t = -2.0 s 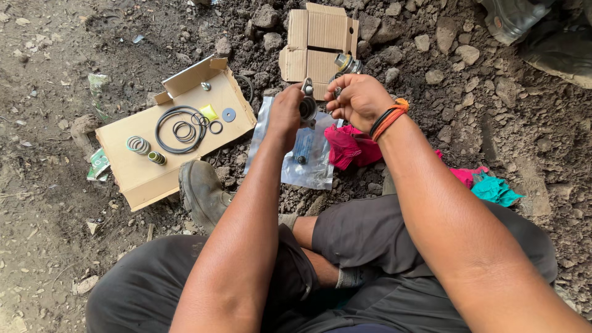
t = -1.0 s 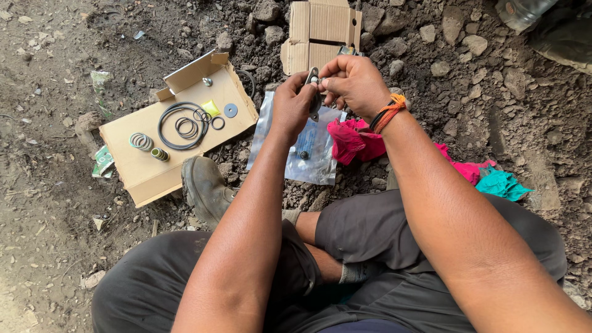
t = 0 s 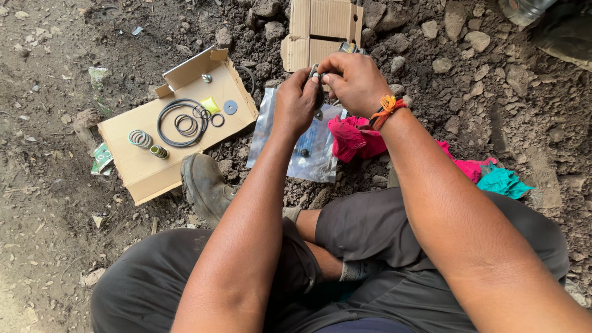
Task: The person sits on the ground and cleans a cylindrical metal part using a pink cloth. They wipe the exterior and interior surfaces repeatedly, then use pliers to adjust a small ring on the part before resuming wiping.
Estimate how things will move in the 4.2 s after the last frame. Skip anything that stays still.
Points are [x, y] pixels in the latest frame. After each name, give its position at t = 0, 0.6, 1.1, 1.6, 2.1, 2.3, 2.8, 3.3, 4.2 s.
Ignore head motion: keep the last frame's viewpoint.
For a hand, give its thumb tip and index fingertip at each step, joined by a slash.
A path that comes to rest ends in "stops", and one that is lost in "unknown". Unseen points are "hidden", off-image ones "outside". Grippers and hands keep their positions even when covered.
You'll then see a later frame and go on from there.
left hand: [315, 77]/[315, 72] [317, 73]/[319, 73] [313, 72]/[321, 78] [310, 76]/[320, 83] stops

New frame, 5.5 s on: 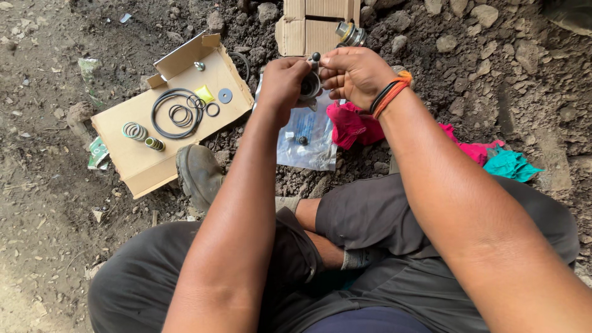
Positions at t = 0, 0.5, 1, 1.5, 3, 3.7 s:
flanged metal housing: [309, 85] [310, 69] [308, 61] [306, 75] [315, 71] [274, 114]
left hand: [307, 63]/[316, 67] [306, 61]/[306, 46] [317, 65]/[308, 46] [306, 63]/[301, 51] [290, 85]/[280, 61] [249, 68]/[245, 65]
right hand: [325, 59]/[323, 64] [321, 61]/[323, 55] [321, 60]/[323, 54] [333, 49]/[334, 43] [315, 81]/[334, 73] [287, 124]/[295, 98]

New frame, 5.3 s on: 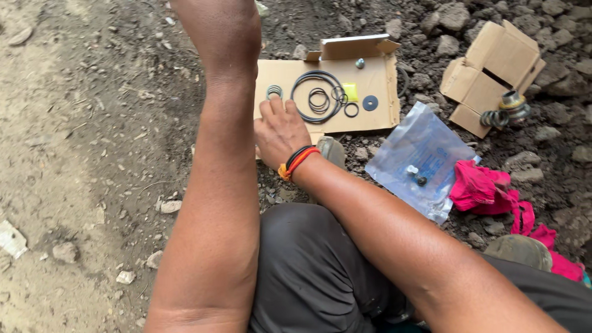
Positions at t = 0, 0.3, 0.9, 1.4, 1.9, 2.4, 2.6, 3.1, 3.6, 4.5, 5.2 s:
light grey coil spring: [275, 93] [275, 93] [275, 93] [275, 93] [275, 93] [269, 91] [264, 82] [251, 125] [248, 126] stops
right hand: [261, 142]/[267, 132] [262, 147]/[270, 132] [471, 97]/[463, 102] outside/[572, 94] [403, 149]/[411, 140] [389, 160]/[393, 152] [391, 158]/[395, 151] [394, 155]/[399, 148] [395, 155]/[399, 148] [471, 119]/[457, 109] [474, 120]/[470, 120]

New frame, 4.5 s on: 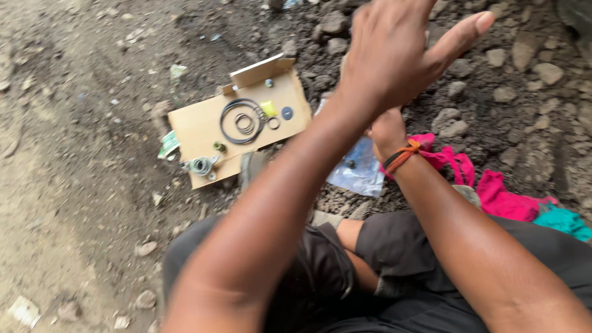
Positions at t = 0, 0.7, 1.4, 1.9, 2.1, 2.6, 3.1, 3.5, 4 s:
cylindrical metal piston: [397, 81] [397, 81] [399, 78] [375, 87] [364, 123] [358, 118] [356, 119] [350, 122] [328, 108]
left hand: [469, 35]/outside [353, 74]/[356, 85] [334, 99]/[333, 106] [346, 89]/[338, 81] [355, 116]/[353, 100] [346, 123]/[344, 117] [343, 123]/[340, 118] [339, 122]/[331, 120] [323, 105]/[320, 110]
right hand: [369, 97]/[363, 92] [381, 96]/[382, 97] [393, 98]/[405, 80] [374, 104]/[375, 106] [363, 127]/[364, 132] [354, 118]/[351, 121] [353, 120]/[351, 122] [352, 118]/[353, 124] [339, 166]/[345, 151]

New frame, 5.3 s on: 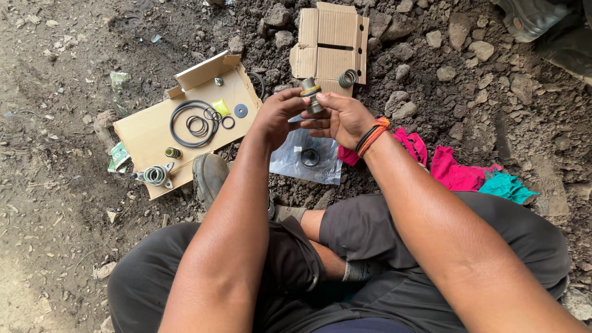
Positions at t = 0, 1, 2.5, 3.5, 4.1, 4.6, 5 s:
cylindrical metal piston: [312, 97] [295, 100] [302, 97] [334, 90] [303, 79] [322, 91] [328, 81]
pink cloth: [351, 154] [360, 140] [315, 111] [337, 109] [354, 100] [333, 105] [325, 105]
left hand: [305, 100]/[308, 92] [291, 93]/[298, 95] [303, 81]/[306, 94] [324, 66]/[321, 79] [286, 59]/[295, 72] [314, 58]/[314, 76] [313, 50]/[312, 64]
right hand: [321, 96]/[312, 102] [354, 127]/[363, 113] [309, 112]/[315, 71] [344, 82]/[341, 73] [360, 61]/[372, 77] [329, 70]/[331, 79] [340, 63]/[330, 78]

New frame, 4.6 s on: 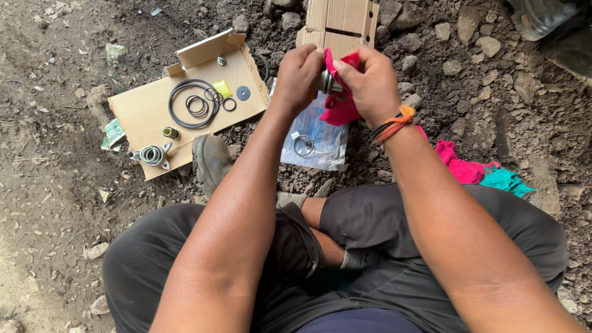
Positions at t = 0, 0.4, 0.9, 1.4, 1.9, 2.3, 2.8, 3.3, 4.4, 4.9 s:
cylindrical metal piston: [327, 80] [334, 70] [306, 76] [302, 71] [319, 65] [314, 62] [288, 62] [297, 68] [322, 78] [353, 78]
pink cloth: [341, 93] [334, 92] [321, 81] [340, 83] [338, 95] [325, 92] [366, 75] [363, 76] [349, 72] [344, 127]
left hand: [320, 46]/[319, 66] [321, 37]/[319, 52] [306, 55]/[312, 71] [300, 54]/[310, 69] [293, 51]/[310, 60] [285, 47]/[295, 63] [279, 49]/[296, 56] [289, 53]/[306, 62] [315, 60]/[322, 75] [334, 48]/[330, 62]
right hand: [336, 58]/[337, 68] [347, 52]/[336, 67] [326, 81]/[328, 70] [360, 47]/[358, 41] [331, 64]/[323, 61] [334, 64]/[328, 60] [431, 21]/[402, 12] [392, 50]/[376, 36] [334, 80]/[331, 87] [347, 63]/[347, 71]

